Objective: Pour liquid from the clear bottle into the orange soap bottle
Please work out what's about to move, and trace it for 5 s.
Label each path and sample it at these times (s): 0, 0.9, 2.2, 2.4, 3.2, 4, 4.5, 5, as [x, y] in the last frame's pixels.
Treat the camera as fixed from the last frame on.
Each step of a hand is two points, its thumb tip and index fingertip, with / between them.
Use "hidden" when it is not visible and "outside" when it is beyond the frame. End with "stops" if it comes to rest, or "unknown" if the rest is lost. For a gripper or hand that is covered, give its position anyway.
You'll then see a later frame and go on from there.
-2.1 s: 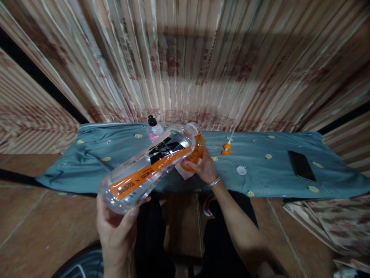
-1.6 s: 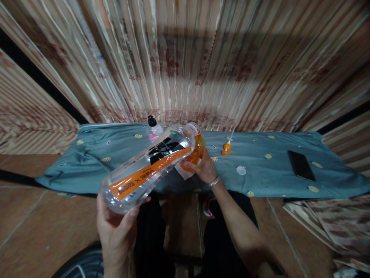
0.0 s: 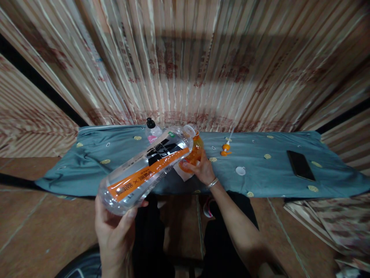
left hand: [135, 203]/[113, 180] [136, 203]/[114, 182] [136, 201]/[118, 179] [138, 201]/[122, 179] [140, 205]/[121, 184] stops

